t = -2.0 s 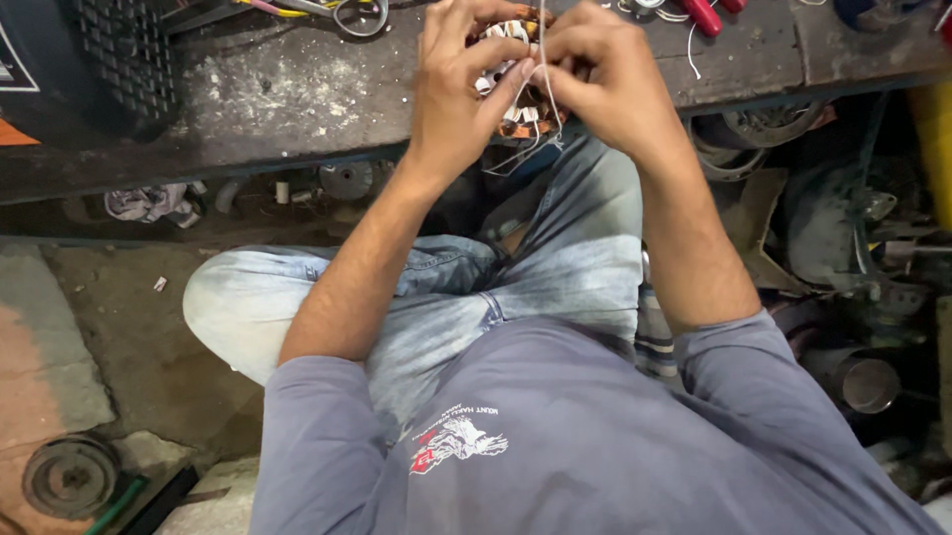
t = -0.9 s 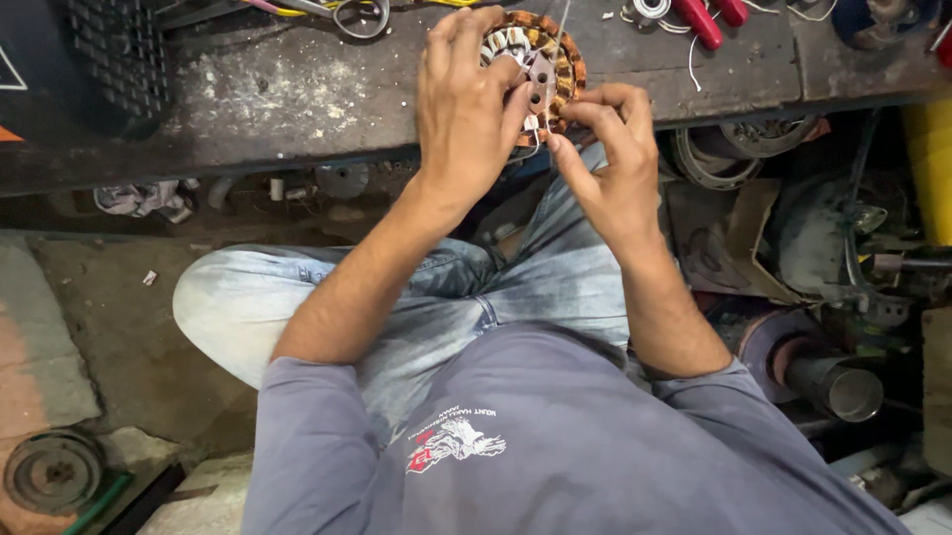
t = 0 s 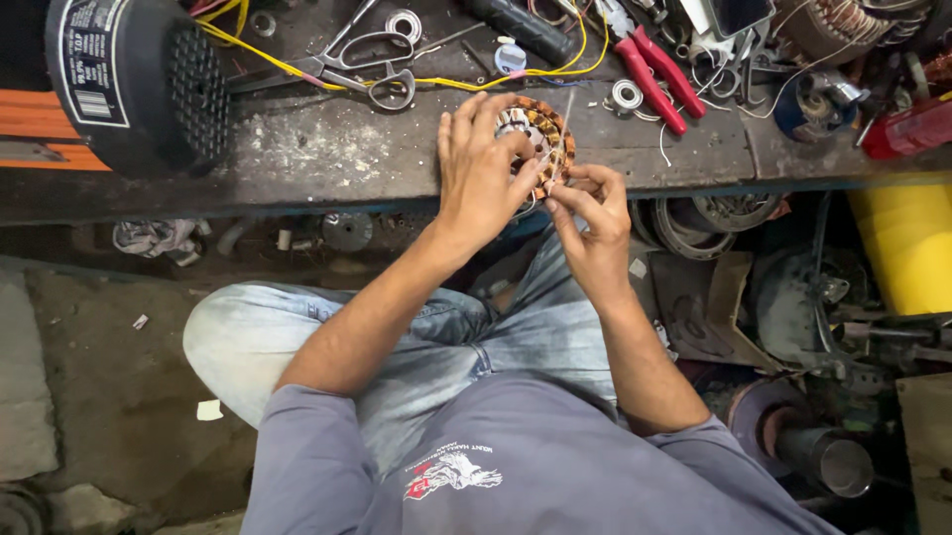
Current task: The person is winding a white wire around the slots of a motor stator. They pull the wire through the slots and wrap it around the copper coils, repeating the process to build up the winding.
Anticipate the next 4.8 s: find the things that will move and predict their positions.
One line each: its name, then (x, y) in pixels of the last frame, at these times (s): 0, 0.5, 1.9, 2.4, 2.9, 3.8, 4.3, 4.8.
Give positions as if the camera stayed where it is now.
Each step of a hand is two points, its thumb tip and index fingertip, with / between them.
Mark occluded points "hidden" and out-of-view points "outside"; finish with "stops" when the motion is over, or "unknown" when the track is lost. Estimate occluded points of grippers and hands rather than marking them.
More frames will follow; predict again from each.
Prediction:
white wire: (556, 163) (536, 189) (541, 192) (539, 197) (541, 195) (533, 185) (530, 171) (520, 242)
right hand: (550, 202)/(551, 188) (539, 209)/(539, 189) (538, 204)/(543, 188) (537, 204)/(540, 198) (538, 199)/(544, 201) (572, 202)/(600, 172) (568, 204)/(578, 186) (565, 206)/(575, 185)

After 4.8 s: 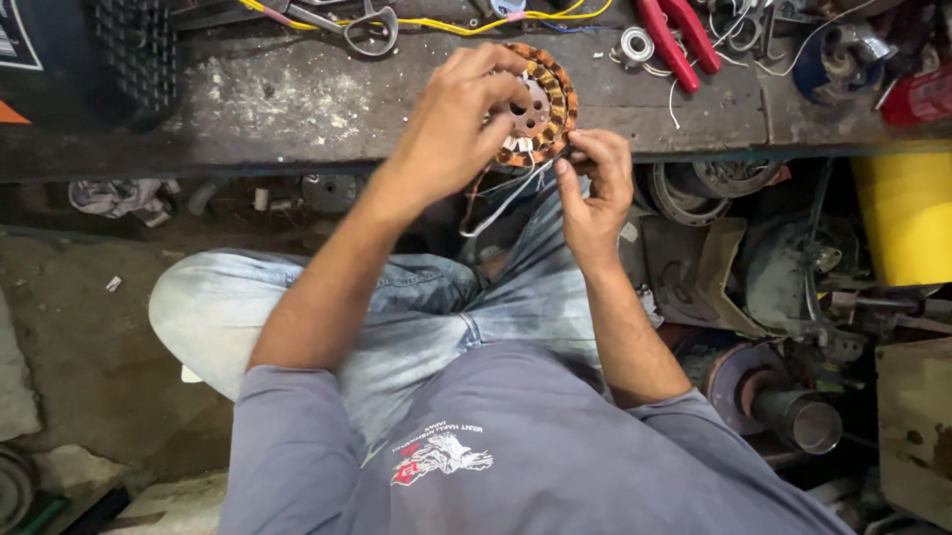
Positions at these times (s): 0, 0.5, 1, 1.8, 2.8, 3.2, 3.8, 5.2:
white wire: (509, 199) (519, 200) (547, 185) (522, 183) (533, 168) (546, 176) (534, 143) (540, 130)
left hand: (511, 117)/(525, 98) (509, 170)/(522, 147) (526, 132)/(521, 121) (531, 112)/(539, 93) (536, 111)/(530, 98) (530, 116)/(525, 105) (536, 125)/(525, 115) (538, 127)/(534, 116)

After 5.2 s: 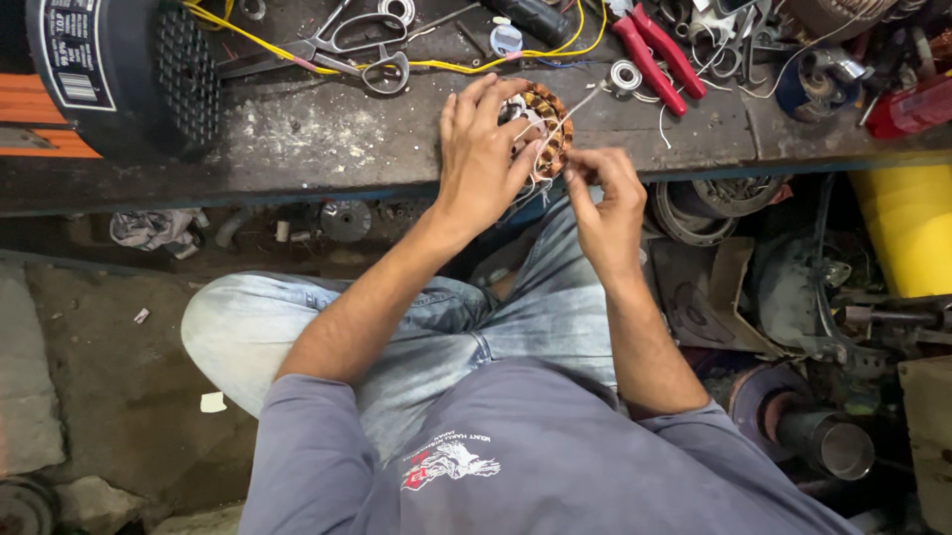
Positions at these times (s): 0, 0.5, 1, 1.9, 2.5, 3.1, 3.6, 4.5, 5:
white wire: (541, 152) (515, 161) (478, 181) (502, 186) (472, 182) (495, 192) (495, 153) (500, 146) (503, 158)
left hand: (540, 149)/(535, 139) (538, 141)/(530, 134) (499, 128)/(496, 115) (512, 149)/(511, 141) (479, 140)/(484, 136) (506, 134)/(507, 129) (509, 112)/(481, 58) (528, 143)/(524, 133) (525, 161)/(522, 147)
right hand: (569, 174)/(571, 156) (580, 175)/(598, 160) (590, 197)/(611, 196) (580, 180)/(591, 169) (573, 188)/(580, 183) (551, 171)/(559, 145) (537, 101)/(539, 102) (540, 74)/(538, 81) (536, 96)/(538, 95)

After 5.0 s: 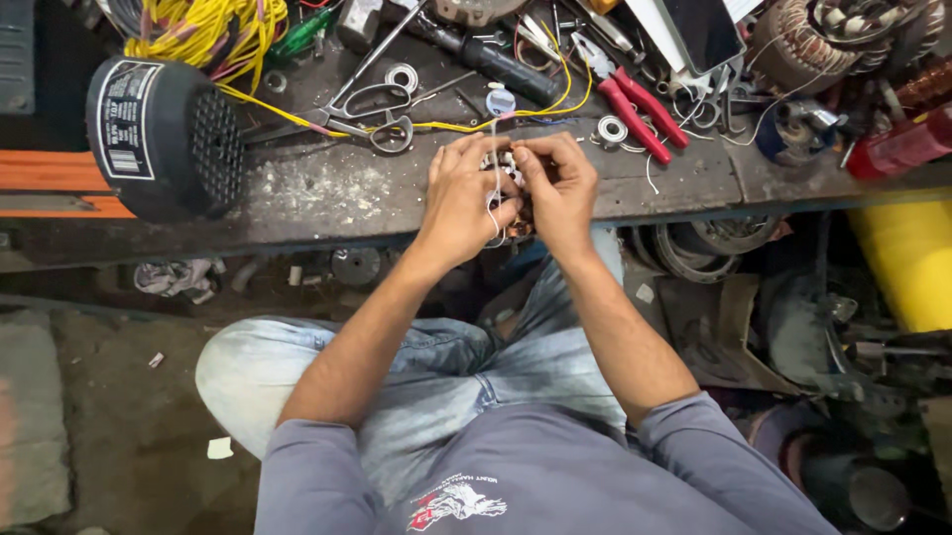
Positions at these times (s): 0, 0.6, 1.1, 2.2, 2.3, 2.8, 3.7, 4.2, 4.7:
white wire: (492, 205) (488, 196) (484, 201) (464, 233) (473, 228) (480, 230) (539, 250) (546, 246) (576, 248)
round motor stator with copper coils: (498, 187) (495, 187) (504, 189) (496, 185) (495, 185) (506, 189) (511, 191) (521, 195) (492, 197)
left hand: (514, 207)/(510, 195) (504, 190)/(507, 169) (508, 206)/(492, 177) (477, 220)/(470, 167) (488, 216)/(482, 162) (507, 205)/(504, 197) (477, 202)/(462, 185) (546, 195)/(554, 189) (469, 189)/(478, 183)
right hand: (520, 150)/(521, 149) (505, 164)/(505, 158) (513, 179)/(516, 173) (512, 191)/(511, 184) (511, 197)/(512, 186) (528, 249)/(531, 224) (719, 318)/(715, 329) (593, 282)/(602, 259) (648, 272)/(649, 301)

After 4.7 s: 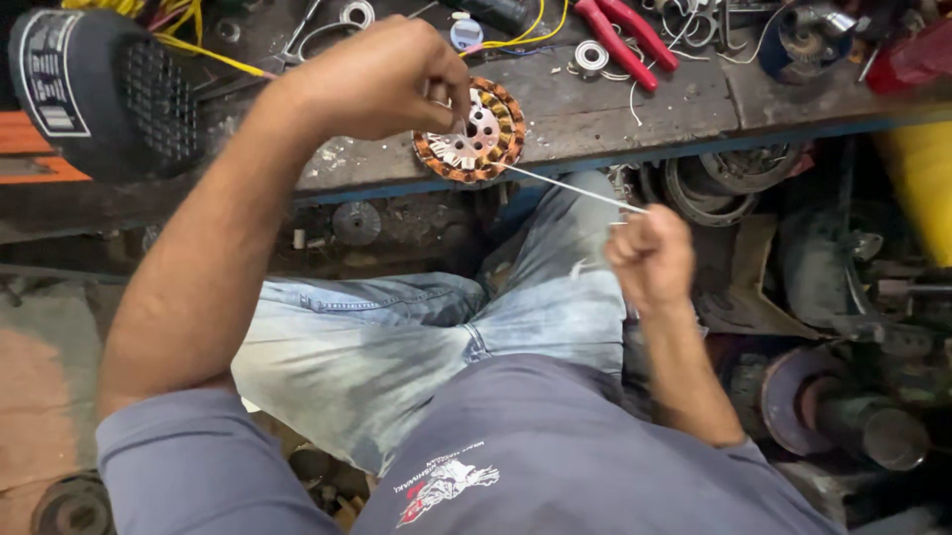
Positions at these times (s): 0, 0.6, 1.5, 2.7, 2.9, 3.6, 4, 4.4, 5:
white wire: (573, 189) (639, 184) (633, 207) (556, 221) (552, 210) (500, 172) (412, 108) (434, 166) (424, 161)
round motor stator with copper coils: (469, 131) (480, 121) (489, 115) (468, 126) stops
left hand: (445, 123)/(456, 117) (487, 139)/(505, 129) (498, 176)/(499, 155) (558, 227)/(563, 177) (573, 193)/(574, 173) (502, 142)/(509, 160) (291, 57)/(286, 79) (546, 187)/(538, 182) (548, 207)/(537, 187)
right hand: (659, 215)/(661, 248) (791, 213)/(771, 246) (795, 229)/(780, 245) (570, 267)/(571, 262) (593, 147)/(586, 154) (578, 160)/(563, 144) (684, 178)/(676, 184) (557, 184)/(545, 174) (549, 205)/(529, 128)

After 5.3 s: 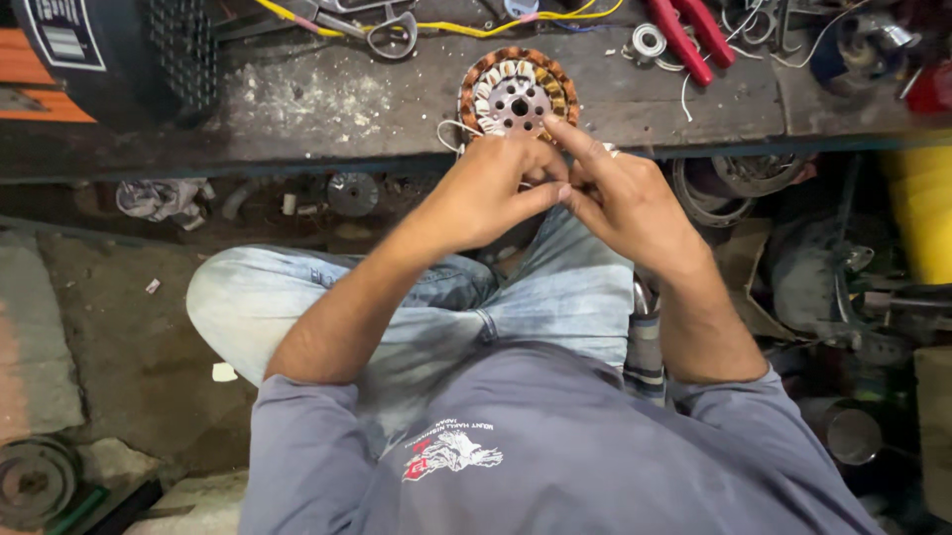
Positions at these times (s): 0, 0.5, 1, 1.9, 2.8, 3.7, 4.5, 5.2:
white wire: (452, 134) (511, 158) (502, 162) (508, 147) (515, 149) (434, 104) (428, 79) (461, 68)
left hand: (562, 192)/(553, 182) (508, 102)/(498, 103) (517, 98)/(497, 53) (540, 134)/(526, 128) (523, 172)/(523, 163) (506, 148)/(501, 140) (507, 144)/(497, 137) (530, 169)/(532, 152)
right hand: (565, 196)/(553, 116) (586, 144)/(576, 109) (568, 130)/(561, 94) (533, 92)/(548, 85) (547, 95)/(549, 83) (526, 93)/(529, 80) (538, 88)/(542, 84) (532, 111)/(541, 109)

